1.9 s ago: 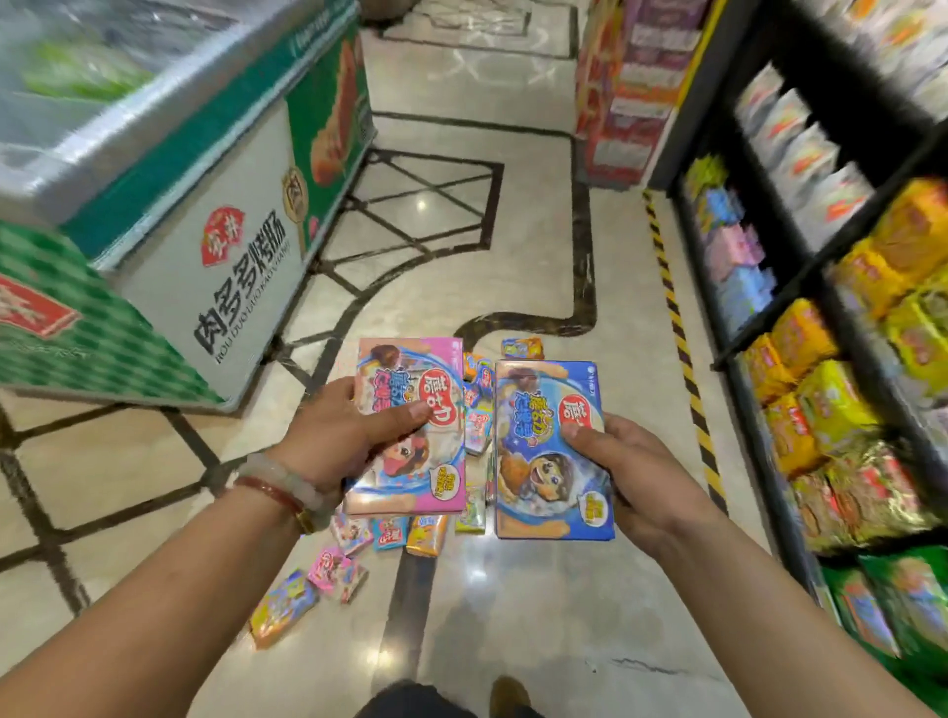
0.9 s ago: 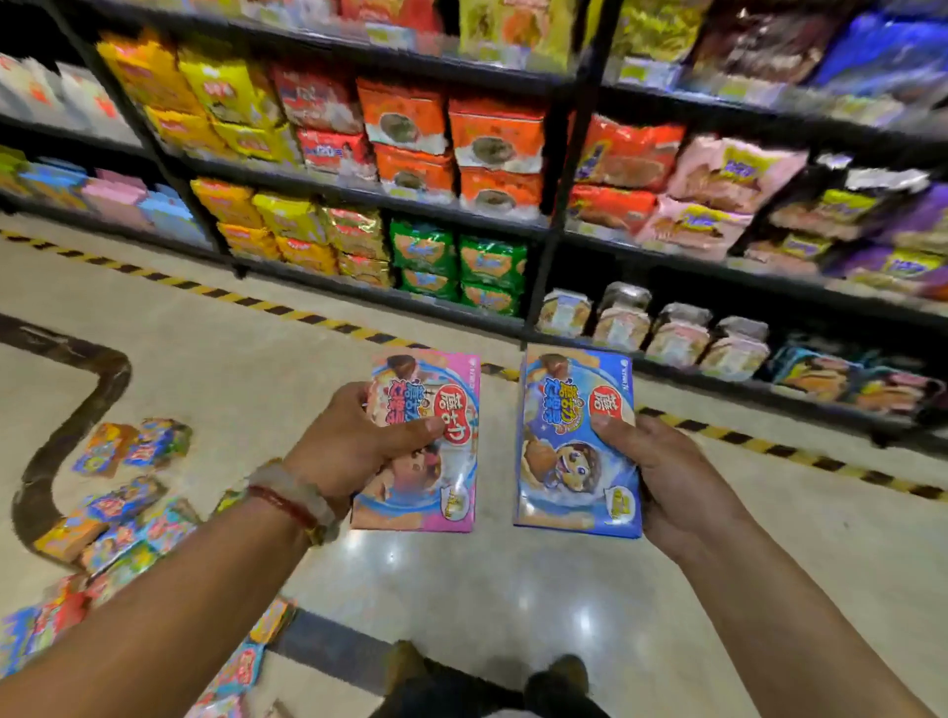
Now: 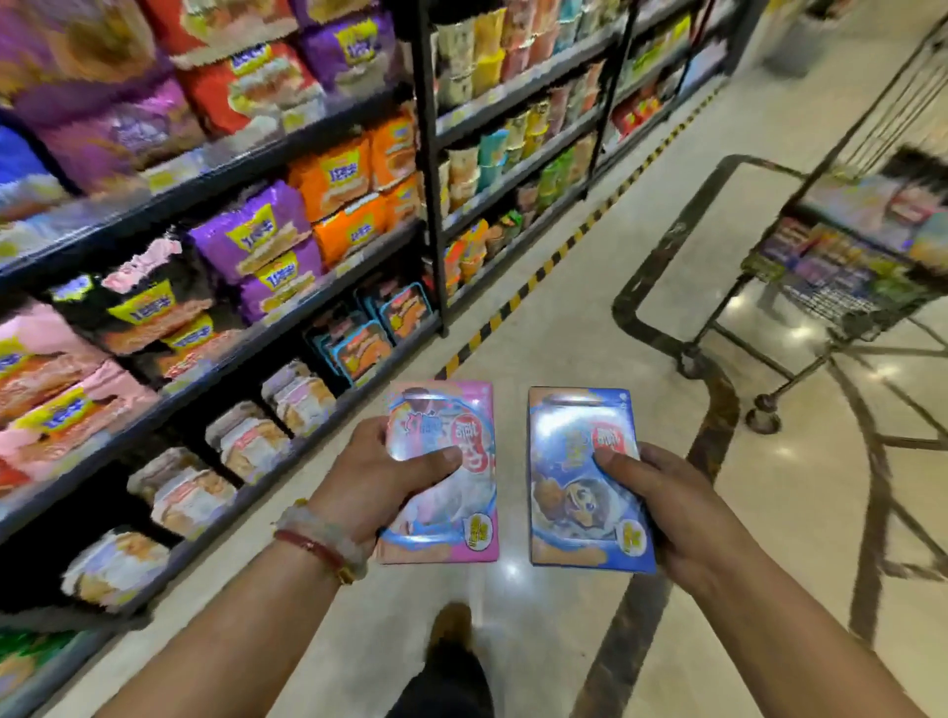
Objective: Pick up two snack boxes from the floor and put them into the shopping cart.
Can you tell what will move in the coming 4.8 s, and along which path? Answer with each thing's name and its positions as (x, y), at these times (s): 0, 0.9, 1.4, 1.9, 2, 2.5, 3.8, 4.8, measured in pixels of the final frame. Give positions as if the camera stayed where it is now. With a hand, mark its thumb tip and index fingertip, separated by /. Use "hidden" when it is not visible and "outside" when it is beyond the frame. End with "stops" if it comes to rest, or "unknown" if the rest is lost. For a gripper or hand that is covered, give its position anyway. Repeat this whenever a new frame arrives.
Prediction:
pink snack box: (440, 471) (760, 272) (844, 206) (887, 147) (898, 143) (927, 179) (898, 229) outside
dark blue snack box: (588, 478) (875, 369) (932, 293) outside outside outside (918, 263) outside
left hand: (468, 451)/(440, 426) (783, 273)/(773, 270) (855, 207)/(855, 202) (908, 141)/(899, 145) (928, 130)/(899, 149) (944, 168)/(913, 171) (920, 222)/(918, 211) outside
right hand: (594, 452)/(580, 455) (923, 324)/(894, 333) outside/(946, 256) outside outside outside (934, 239)/outside outside

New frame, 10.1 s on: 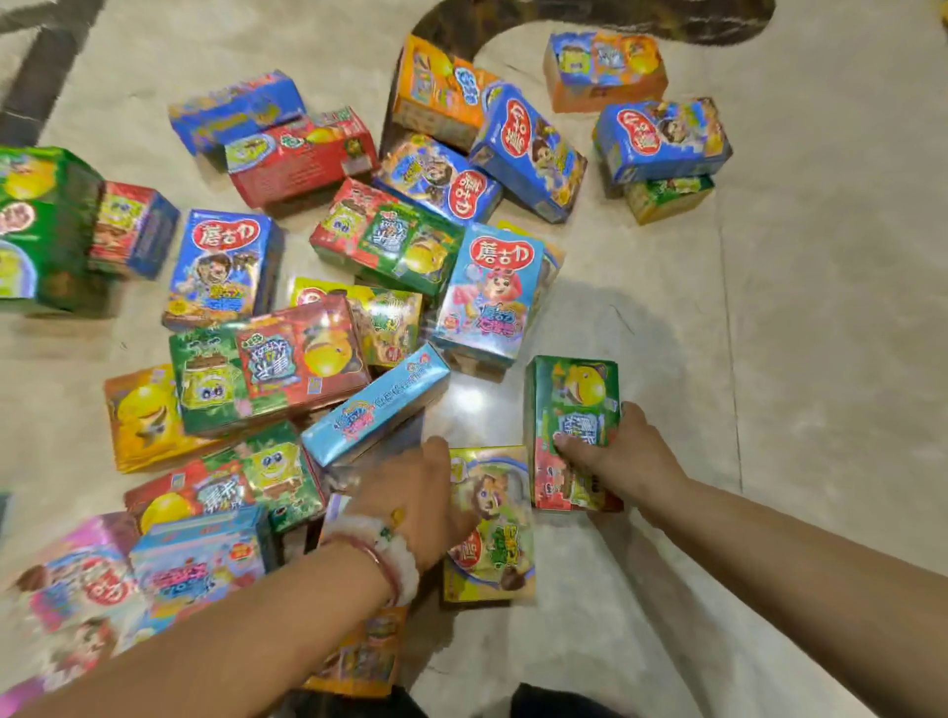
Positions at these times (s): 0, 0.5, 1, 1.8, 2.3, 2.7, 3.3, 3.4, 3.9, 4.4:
yellow snack box: (487, 523) (495, 506) (503, 500) (888, 285) hidden hidden hidden hidden hidden hidden
green and red SpongeBob snack box: (575, 434) (586, 430) (598, 428) outside hidden hidden hidden hidden hidden hidden
left hand: (483, 499)/(441, 449) (496, 482)/(455, 400) (500, 475)/(481, 425) unknown
right hand: (545, 439)/(589, 419) (552, 438)/(598, 409) (574, 428)/(623, 405) unknown

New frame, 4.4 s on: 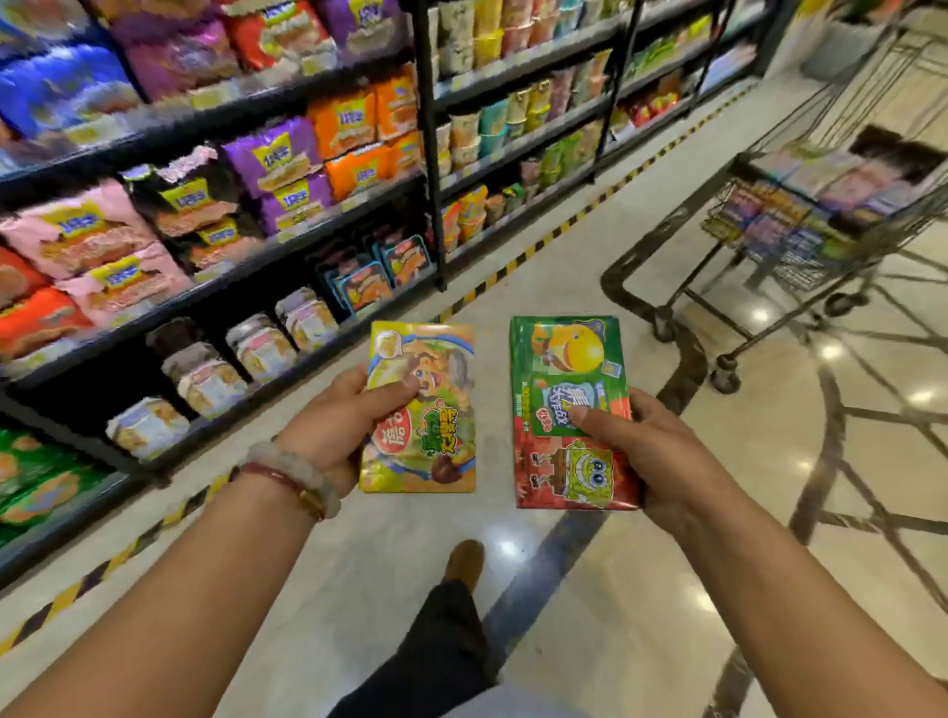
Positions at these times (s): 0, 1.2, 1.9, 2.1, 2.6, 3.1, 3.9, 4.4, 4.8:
yellow snack box: (419, 407) (716, 228) (752, 148) (764, 140) (800, 145) (808, 159) (796, 167) (799, 165) (805, 165)
green and red SpongeBob snack box: (575, 413) (840, 303) (834, 219) (839, 211) (851, 210) (832, 222) (812, 211) (813, 210) (823, 209)
left hand: (426, 371)/(434, 359) (775, 154)/(768, 163) (795, 74)/(788, 89) (806, 66)/(802, 81) (847, 78)/(841, 83) (847, 109)/(845, 104) (831, 140)/(836, 135) (831, 138)/(835, 134) (873, 90)/(877, 85)
right hand: (569, 406)/(577, 389) (891, 191)/(888, 201) (857, 105)/(859, 115) (865, 91)/(866, 104) (895, 99)/(889, 115) (883, 129)/(892, 147) (848, 141)/(846, 154) (848, 139)/(857, 141) (867, 109)/(869, 115)

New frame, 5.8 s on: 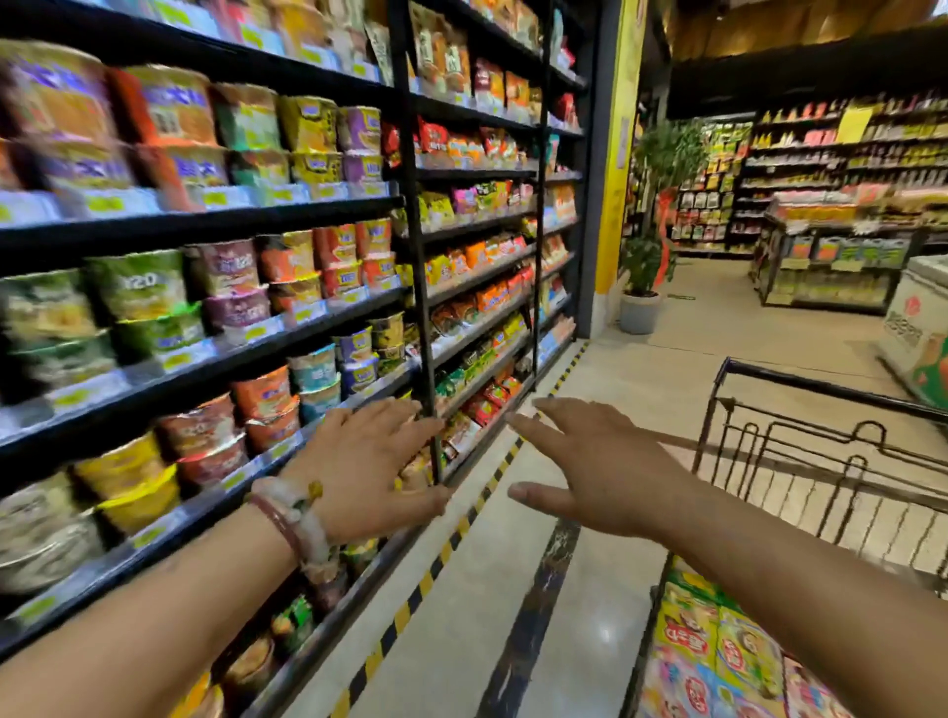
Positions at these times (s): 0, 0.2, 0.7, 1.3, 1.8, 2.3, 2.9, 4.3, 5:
left hand: (443, 491)/(444, 399) (357, 548)/(353, 431) outside unknown
right hand: (505, 490)/(494, 403) (426, 526)/(409, 420) outside/(115, 676) unknown

